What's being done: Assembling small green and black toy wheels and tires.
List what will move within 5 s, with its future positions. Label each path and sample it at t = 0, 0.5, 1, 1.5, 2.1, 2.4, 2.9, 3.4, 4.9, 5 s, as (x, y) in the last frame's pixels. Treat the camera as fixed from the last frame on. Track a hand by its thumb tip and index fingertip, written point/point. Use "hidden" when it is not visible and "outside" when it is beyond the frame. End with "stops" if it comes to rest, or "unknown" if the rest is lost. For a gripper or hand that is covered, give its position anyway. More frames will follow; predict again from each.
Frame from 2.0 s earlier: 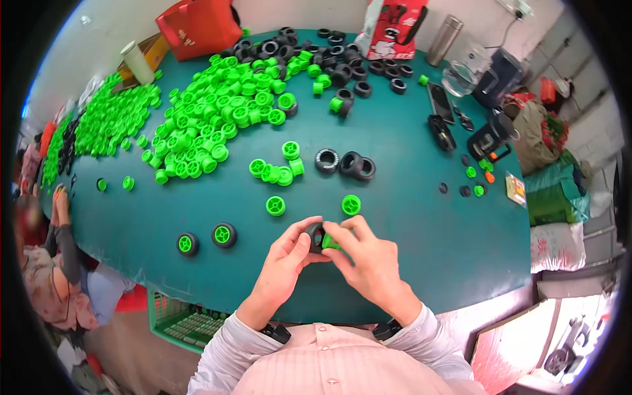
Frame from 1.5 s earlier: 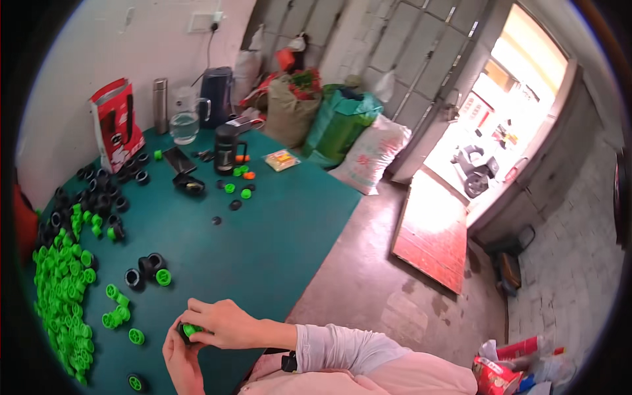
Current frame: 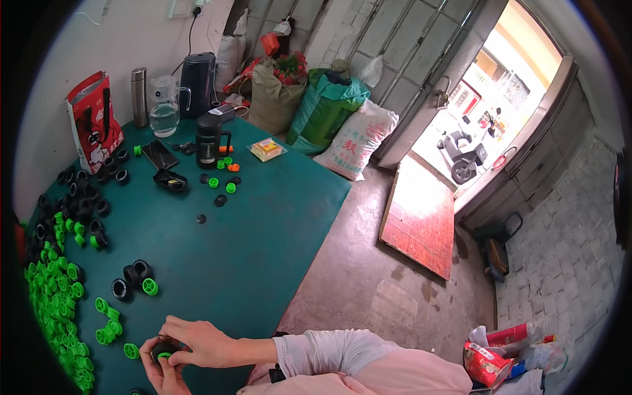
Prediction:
black rubber toy tire: (165, 353) (159, 333) (160, 330) (157, 333) (155, 334) (147, 335) (150, 334) stops
green plastic wheel hub: (165, 356) hidden hidden hidden hidden hidden hidden (162, 333) (157, 329) (156, 333)
left hand: (160, 352)/(159, 337) (158, 333)/(157, 319) (156, 334)/(159, 326) (158, 333)/(155, 326) (154, 334)/(153, 326) (144, 335)/(144, 326) (147, 338)/(149, 329) (156, 330)/(152, 325) (150, 331)/(147, 326) (149, 334)/(149, 328)
right hand: (173, 360)/(170, 340) (167, 335)/(158, 312) (158, 333)/(157, 318) (158, 329)/(161, 319) (156, 331)/(160, 321) (154, 334)/(156, 321) (157, 335)/(157, 322) (156, 325)/(155, 320) (166, 333)/(162, 323) (161, 330)/(158, 322)

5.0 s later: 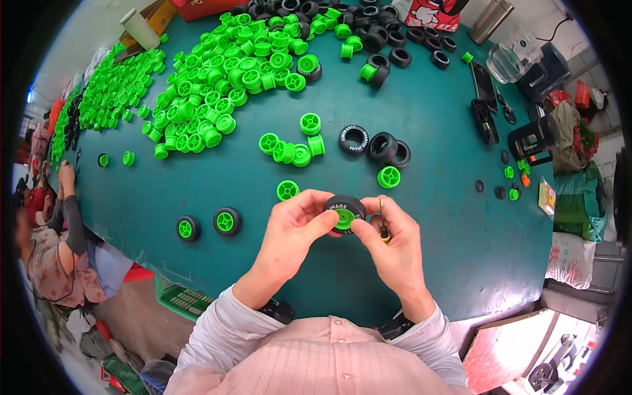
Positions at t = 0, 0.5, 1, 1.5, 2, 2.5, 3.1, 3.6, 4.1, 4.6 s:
black rubber toy tire: (344, 213) (345, 215) (345, 219) (345, 229) (347, 232) (355, 216) (334, 221) (315, 213) stops
green plastic wheel hub: (343, 218) (346, 225) (348, 228) (345, 232) (347, 238) (354, 220) (334, 216) (316, 220) (320, 220) (320, 214)
small yellow-handled screwdriver: (383, 227) (385, 229) (385, 236) (386, 237) (388, 240) (394, 231) hidden hidden hidden hidden
left hand: (337, 213)/(341, 203) (343, 220)/(343, 202) (344, 223)/(344, 200) (336, 227)/(338, 214) (341, 228)/(344, 217) (339, 222)/(347, 205) (322, 218)/(342, 200) (317, 216)/(319, 192) (326, 220)/(323, 192) (325, 215)/(322, 189)
right hand: (354, 224)/(359, 213) (353, 227)/(361, 216) (353, 231)/(360, 213) (354, 233)/(355, 219) (355, 236)/(358, 220) (361, 225)/(368, 208) (353, 229)/(363, 202) (334, 225)/(342, 227) (335, 219)/(344, 225) (338, 217)/(338, 197)

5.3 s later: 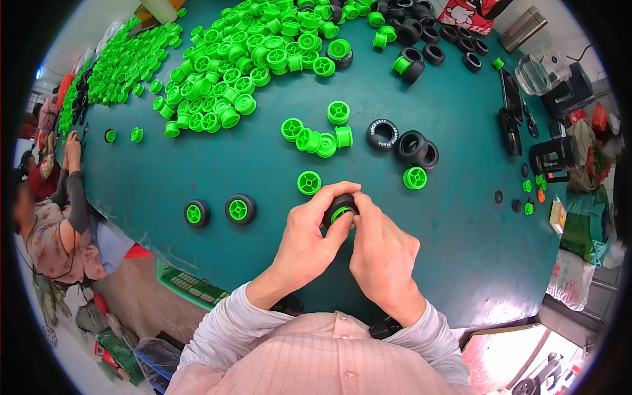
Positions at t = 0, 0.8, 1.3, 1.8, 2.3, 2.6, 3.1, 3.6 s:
black rubber toy tire: (341, 209) (335, 200) (331, 194) (338, 200) (342, 203) (346, 199) (350, 203) (347, 208)
green plastic wheel hub: (342, 214) (336, 204) (332, 198) (342, 204) (345, 208) (350, 205) (353, 208) (351, 212)
left hand: (349, 218)/(356, 189) (364, 236)/(370, 210) (340, 201)/(335, 168) (346, 209)/(339, 179) (353, 215)/(354, 183) (354, 210)/(352, 178) (356, 215)/(360, 182) (356, 217)/(363, 187)
right hand: (361, 222)/(361, 196) (358, 221)/(357, 198) (356, 214)/(358, 193) (358, 209)/(361, 192) (365, 212)/(362, 190) (363, 212)/(368, 186) (365, 215)/(368, 191) (361, 220)/(365, 189)

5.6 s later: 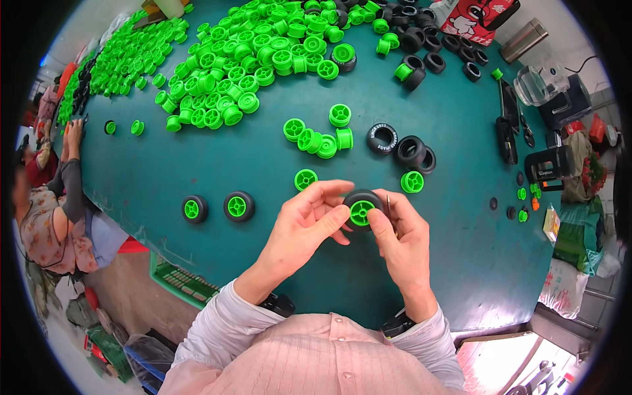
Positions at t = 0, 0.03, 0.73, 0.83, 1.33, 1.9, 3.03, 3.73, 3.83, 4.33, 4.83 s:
black rubber toy tire: (362, 210) (362, 212) (357, 212) (351, 207) (355, 212) (355, 220) (348, 222) (223, 241) (206, 239) (204, 233) (204, 233)
green plastic wheel hub: (362, 212) (362, 214) (357, 213) (351, 209) (355, 213) (354, 222) (347, 228) (227, 243) (208, 240) (201, 234) (201, 234)
black rubber toy tire: (410, 151) (410, 151) (410, 151) (410, 151) (410, 151) (410, 151) (410, 151) (410, 151) (410, 151) (339, 211) (338, 213)
green plastic wheel hub: (305, 180) (305, 180) (305, 180) (305, 180) (305, 180) (305, 180) (305, 180) (305, 180) (305, 180) (305, 180) (341, 215)
small yellow-handled screwdriver: (388, 207) (387, 208) (386, 207) (386, 207) (386, 222) (383, 232) (382, 234) hidden hidden hidden (377, 234)
right hand: (369, 211)/(370, 195) (369, 212)/(369, 196) (367, 214)/(362, 199) (371, 210)/(363, 199) (370, 212)/(364, 202) (359, 224)/(362, 208) (355, 226)/(358, 214) (403, 183)/(426, 167) (411, 167)/(436, 148) (339, 237)/(343, 203) (342, 230)/(353, 194)

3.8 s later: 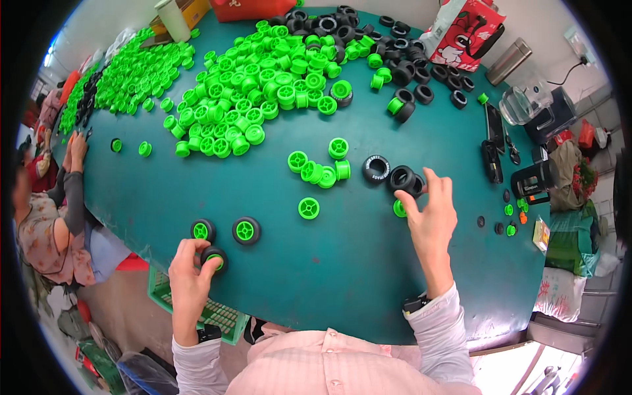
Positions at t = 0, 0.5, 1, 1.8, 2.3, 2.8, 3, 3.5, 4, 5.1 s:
black rubber toy tire: (401, 180) (337, 235) (336, 237) (334, 239) (338, 240) (340, 246) (340, 248) (334, 243) (327, 231) (339, 239)
green plastic wheel hub: (308, 208) (308, 208) (339, 239) (356, 246) (345, 252) (350, 257) (348, 258) (337, 251) (328, 234) (340, 230)
small yellow-handled screwdriver: hidden hidden (371, 254) (373, 261) (374, 266) (378, 262) (376, 264) (373, 267) (380, 263) (372, 257)
left hand: (221, 262)/(209, 247) (295, 229)/(292, 204) (331, 252)/(329, 217) (324, 234)/(341, 220) (332, 238)/(347, 227) (344, 252)/(351, 235) (344, 252)/(349, 238) (340, 250)/(343, 232) (329, 238)/(333, 210) (337, 244)/(335, 225)
right hand: (400, 195)/(423, 176) (337, 259)/(340, 229) (340, 252)/(349, 220) (346, 261)/(354, 226) (336, 268)/(355, 240) (343, 265)/(359, 231) (341, 263)/(354, 234) (343, 259)/(351, 237) (349, 248)/(359, 229) (342, 245)/(350, 231)

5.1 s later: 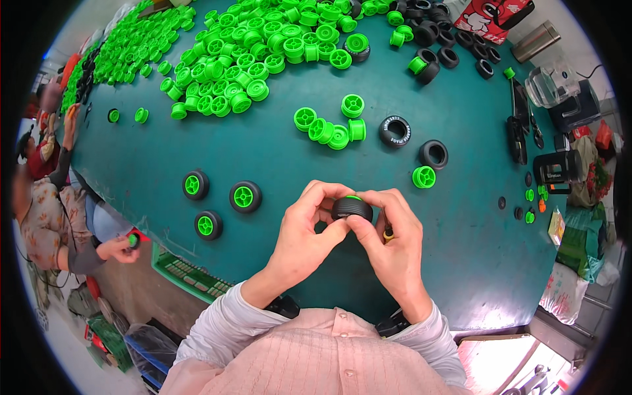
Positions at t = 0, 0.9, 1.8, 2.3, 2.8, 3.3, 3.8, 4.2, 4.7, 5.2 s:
black rubber toy tire: (352, 209) (353, 211) (357, 203) (360, 208) (358, 207) (357, 213) (362, 214) (363, 210) (359, 198) (361, 207)
green plastic wheel hub: (353, 198) hidden (361, 213) (365, 216) (364, 217) (364, 221) (363, 220) (362, 219) (360, 202) (361, 211)
small yellow-handled screwdriver: (388, 232) hidden (393, 227) (397, 214) (394, 216) (392, 217) (396, 219) stops
left hand: (348, 215)/(347, 192) (353, 218)/(353, 205) (358, 208)/(357, 197) (361, 216)/(359, 201) (358, 215)/(358, 200) (355, 219)/(356, 203) (359, 220)/(360, 205) (360, 207)/(366, 200) (361, 200)/(364, 190) (358, 208)/(365, 197)
right hand: (354, 217)/(364, 201) (355, 211)/(365, 198) (367, 211)/(373, 199) (371, 204)/(375, 200) (366, 205)/(372, 201) (364, 206)/(373, 207) (364, 208)/(376, 210) (364, 205)/(376, 205) (369, 205)/(374, 201) (373, 207)/(373, 207)

